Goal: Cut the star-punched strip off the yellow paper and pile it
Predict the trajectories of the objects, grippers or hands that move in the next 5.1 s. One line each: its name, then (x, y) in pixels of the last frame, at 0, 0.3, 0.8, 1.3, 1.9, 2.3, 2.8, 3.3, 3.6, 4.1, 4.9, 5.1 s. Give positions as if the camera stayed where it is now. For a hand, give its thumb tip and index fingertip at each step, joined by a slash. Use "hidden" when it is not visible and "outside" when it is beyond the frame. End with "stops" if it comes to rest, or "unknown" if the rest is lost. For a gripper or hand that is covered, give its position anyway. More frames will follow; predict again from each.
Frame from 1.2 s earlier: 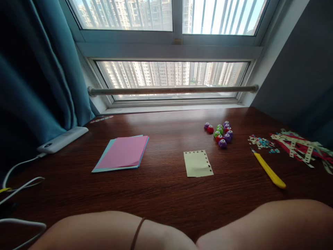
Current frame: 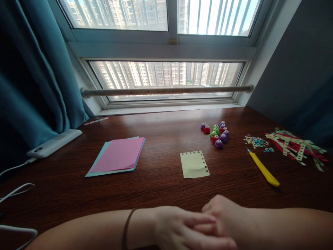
yellow craft knife: (263, 169) (254, 158) (251, 172) (199, 169) (194, 172) (193, 173) (193, 172) (204, 170) (211, 169) (215, 168) (211, 167) (211, 166)
yellow paper sheet: (195, 165) (195, 165) (198, 181) (202, 192) (203, 195) (203, 195) (203, 195) (202, 195) (202, 194) (202, 194) (216, 188) (207, 197)
left hand: outside (203, 187)/(195, 162) (205, 207)/(195, 179) (204, 214)/(197, 188) (204, 215)/(196, 187) (205, 214)/(197, 189) (204, 217)/(196, 190) (203, 216)/(196, 191) (204, 217)/(196, 192) (205, 216)/(197, 191) (208, 207)/(208, 185) (208, 206)/(204, 191)
right hand: (204, 221)/(211, 221) (252, 160)/(254, 153) (244, 162)/(235, 159) (201, 170)/(203, 173) (201, 170)/(200, 173) (201, 171)/(200, 174) (201, 171)/(200, 173) (211, 168)/(210, 171) (219, 166)/(218, 169) (221, 166)/(222, 169) (218, 163)/(217, 166) (215, 162)/(216, 164)

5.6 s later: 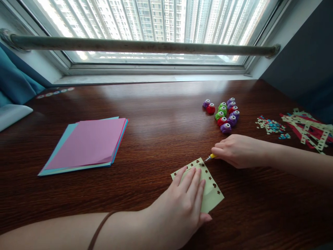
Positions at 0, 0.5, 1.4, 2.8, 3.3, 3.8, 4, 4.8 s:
yellow craft knife: (213, 156) (215, 155) (210, 159) (214, 163) (220, 161) (225, 162) (227, 163) (219, 164)
yellow paper sheet: (202, 187) (202, 188) (216, 189) stops
left hand: (212, 216)/(206, 182) (212, 217)/(206, 182) (212, 223)/(207, 186) (214, 229)/(206, 191) (213, 228)/(209, 186) stops
right hand: (221, 156)/(223, 159) (224, 154)/(226, 158) (221, 159)/(222, 163) (225, 163)/(225, 167) (231, 163)/(232, 166) (235, 164)/(236, 167) (232, 165)/(236, 169) (228, 168)/(229, 171)

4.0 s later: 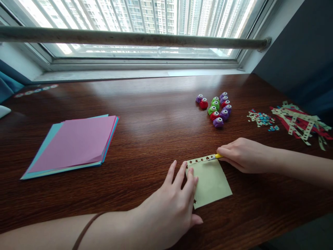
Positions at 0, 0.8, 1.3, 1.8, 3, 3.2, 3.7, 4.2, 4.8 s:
yellow craft knife: (218, 156) (210, 158) (212, 159) (217, 158) (237, 154) (240, 153) (254, 153) (288, 185) (288, 185)
yellow paper sheet: (208, 181) (208, 181) (208, 181) (209, 181) (209, 181) (209, 181) (214, 194) (209, 216) (207, 212)
star-punched yellow paper strip: hidden hidden hidden hidden (202, 159) (202, 160) (204, 161) (211, 187) (209, 182)
left hand: (204, 218)/(200, 180) (204, 220)/(200, 180) (203, 217)/(200, 180) (203, 217)/(200, 180) (204, 216)/(201, 180) (202, 216)/(199, 181) (204, 220)/(203, 186) (203, 230)/(198, 207) (192, 218)/(199, 199)
right hand: (224, 159)/(227, 161) (220, 162)/(220, 164) (223, 162)/(222, 165) (227, 161)/(227, 164) (243, 157)/(246, 161) (242, 156)/(243, 158) (259, 156)/(250, 142) (223, 183)/(222, 175) (217, 187)/(214, 184)

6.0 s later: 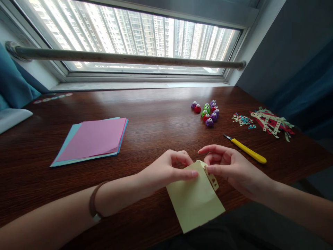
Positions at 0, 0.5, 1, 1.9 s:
yellow paper sheet: (195, 197) (193, 199) (198, 186) (189, 180)
star-punched yellow paper strip: (210, 175) (214, 175) (205, 152) (283, 121)
left hand: (202, 175)/(193, 180) (202, 179)/(193, 182) (196, 175)/(193, 177) (193, 165)/(193, 161)
right hand: (206, 171)/(200, 155) (203, 173)/(198, 158) (213, 149)/(211, 145) (285, 111)/(285, 117)

